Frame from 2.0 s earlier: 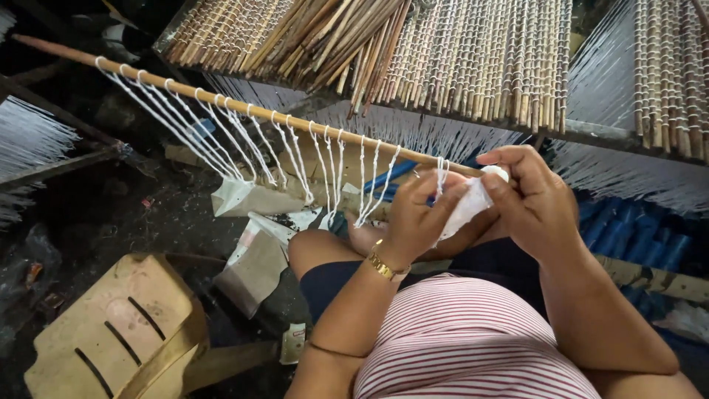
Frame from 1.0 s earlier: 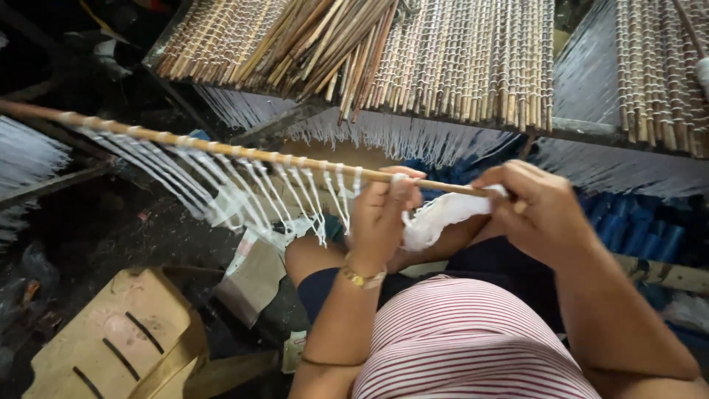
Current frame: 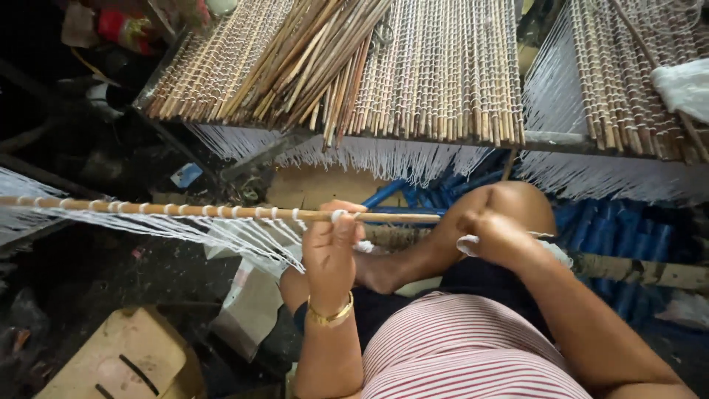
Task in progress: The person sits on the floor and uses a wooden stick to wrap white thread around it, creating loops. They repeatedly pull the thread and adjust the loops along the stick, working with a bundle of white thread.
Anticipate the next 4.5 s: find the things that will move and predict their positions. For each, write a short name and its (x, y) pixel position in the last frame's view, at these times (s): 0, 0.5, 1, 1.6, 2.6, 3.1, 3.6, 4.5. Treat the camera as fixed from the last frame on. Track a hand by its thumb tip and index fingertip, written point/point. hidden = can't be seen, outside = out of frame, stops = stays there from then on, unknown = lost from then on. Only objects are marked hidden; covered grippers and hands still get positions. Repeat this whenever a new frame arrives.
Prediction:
wooden stick strung with many white thread loops: (211, 211) (218, 202) (213, 187) (222, 187) (215, 173) (211, 152) (274, 121) (356, 132)
small bundle of white thread: (515, 248) (463, 252) stops
left hand: (347, 213)/(364, 211) (427, 206)/(432, 224) (398, 215)/(399, 214) (390, 211)/(383, 209) (396, 211)/(399, 211) (367, 202)/(378, 222) (374, 229)/(379, 245) (374, 167)/(376, 131)
right hand: (455, 244)/(463, 231) (427, 228)/(413, 214) (434, 205)/(424, 199) (437, 206)/(436, 198) (445, 200)/(420, 191) (435, 197)/(429, 189) (485, 151)/(475, 135) (568, 156)/(554, 146)

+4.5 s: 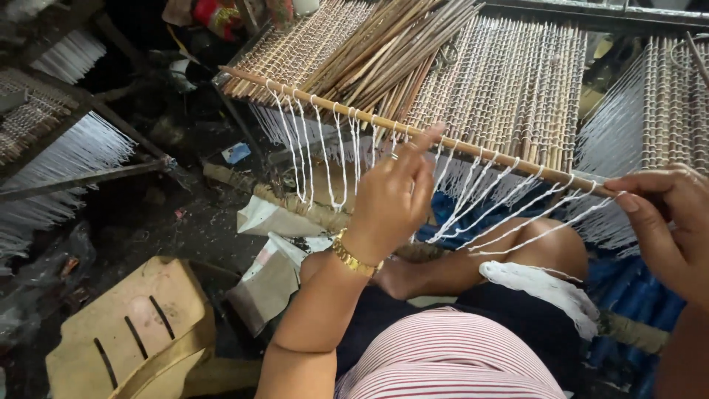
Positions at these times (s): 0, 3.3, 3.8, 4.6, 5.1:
wooden stick strung with many white thread loops: (415, 133) (514, 76) (566, 76) (627, 77) (586, 102)
left hand: (429, 166)/(439, 132) (476, 246)/(475, 220) (433, 280)/(432, 263) stops
right hand: (627, 193)/(615, 182) outside unknown

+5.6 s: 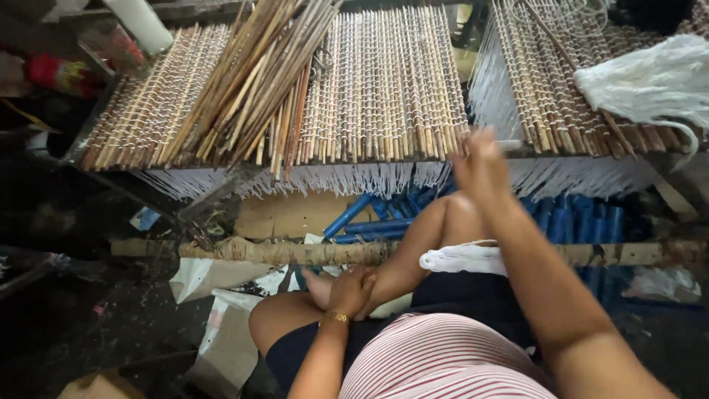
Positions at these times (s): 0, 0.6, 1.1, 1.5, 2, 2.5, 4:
left hand: (377, 275)/(374, 269) (347, 265)/(316, 257) (327, 262)/(312, 268) (326, 264)/(311, 271) (328, 264)/(308, 271) (326, 265)/(309, 273) (316, 261)/(313, 273)
right hand: (453, 158)/(458, 148) (384, 298)/(370, 289) (383, 293)/(372, 286) (388, 289)/(375, 288) stops

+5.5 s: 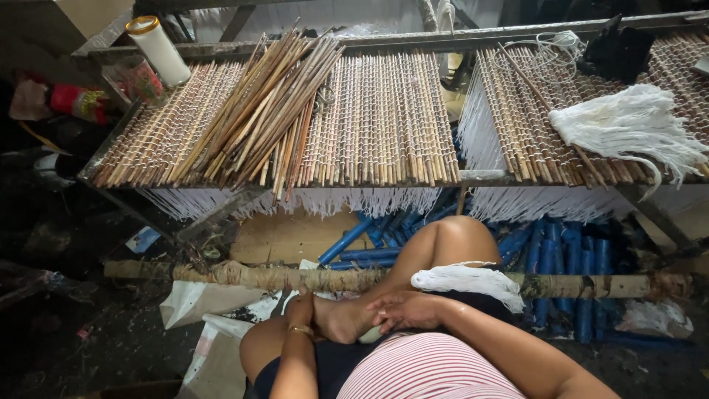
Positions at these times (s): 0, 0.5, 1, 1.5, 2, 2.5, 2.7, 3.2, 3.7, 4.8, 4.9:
small bundle of white thread: (469, 280) (469, 280) (469, 280) (469, 280) (469, 280) (465, 283) (466, 280) (409, 253) (326, 283) (319, 265) (320, 254)
pointed brown wooden stick: hidden hidden hidden hidden hidden hidden hidden hidden hidden (364, 213) (417, 197)
left hand: (311, 289)/(315, 306) (312, 289)/(311, 301) (312, 288)/(308, 300) (312, 290)/(308, 300) (311, 289)/(309, 302) (314, 292)/(303, 298) (313, 291)/(302, 297) (384, 274)/(381, 251) (340, 282)/(327, 263) (323, 261)/(314, 244) (327, 255)/(315, 234)
right hand: (379, 312)/(367, 310) (379, 313)/(367, 311) (379, 313)/(367, 310) (379, 313)/(367, 310) (379, 317)/(368, 311) (432, 303)/(430, 257) (432, 286)/(433, 265) (389, 254)/(393, 233) (320, 252)/(319, 238) (357, 247)/(350, 230) (367, 257)/(362, 247)

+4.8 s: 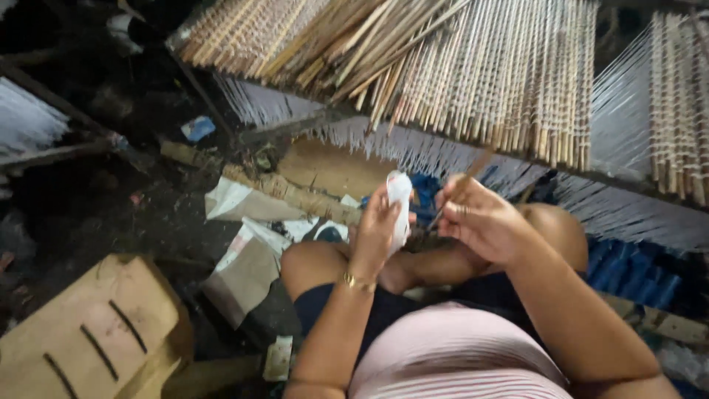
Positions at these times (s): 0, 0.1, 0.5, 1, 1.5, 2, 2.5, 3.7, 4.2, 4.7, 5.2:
small bundle of white thread: (399, 207) (408, 197) (449, 225) (459, 212) (476, 238) (473, 240) (490, 229) (479, 245) (502, 255) (475, 241) (485, 240)
pointed brown wooden stick: (476, 168) (557, 169) (606, 315) (604, 318) (614, 259) (605, 258) (623, 287) (386, 216) (462, 208) (428, 199) (411, 194)
left hand: (399, 204)/(392, 183) (409, 199)/(400, 174) (446, 202)/(441, 169) (447, 208)/(445, 182) (469, 218)/(455, 191) (457, 207)/(449, 183) (482, 230)/(484, 202) (288, 202)/(294, 176) (368, 198)/(381, 177) (431, 211)/(437, 216) (418, 208)/(424, 198)
right hand: (456, 202)/(452, 182) (467, 217)/(462, 204) (484, 222)/(498, 217) (476, 224)/(494, 227) (514, 220)/(516, 217) (516, 219)/(512, 215) (503, 228)/(510, 222) (550, 247)/(542, 234) (523, 222)/(517, 198) (508, 217)/(514, 213) (489, 219)/(505, 216)

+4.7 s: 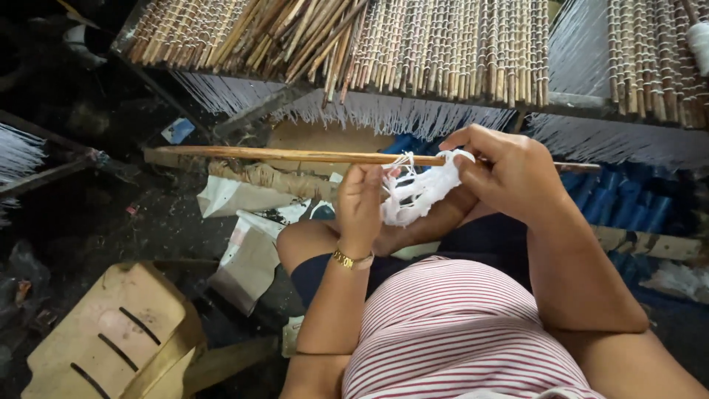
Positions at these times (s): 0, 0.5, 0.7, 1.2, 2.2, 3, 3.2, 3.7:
small bundle of white thread: (427, 191) (437, 189) (432, 193) (433, 188) (439, 183) (428, 188) stops
pointed brown wooden stick: (377, 158) (362, 157) (359, 160) (362, 154) (357, 157) (385, 150) (390, 157) (378, 146)
left hand: (385, 170)/(394, 174) (367, 168)/(375, 158) (407, 178)/(415, 182) (416, 180)/(423, 175) (437, 183)/(430, 179) (387, 164)/(387, 162) (368, 176)/(378, 177) (351, 159)/(375, 174)
right hand: (454, 162)/(460, 157) (438, 168)/(455, 162) (436, 168)/(452, 164) (440, 169)/(455, 160) (433, 169)/(449, 159) (441, 159)/(458, 151) (453, 157)/(442, 143) (455, 154)/(448, 143)

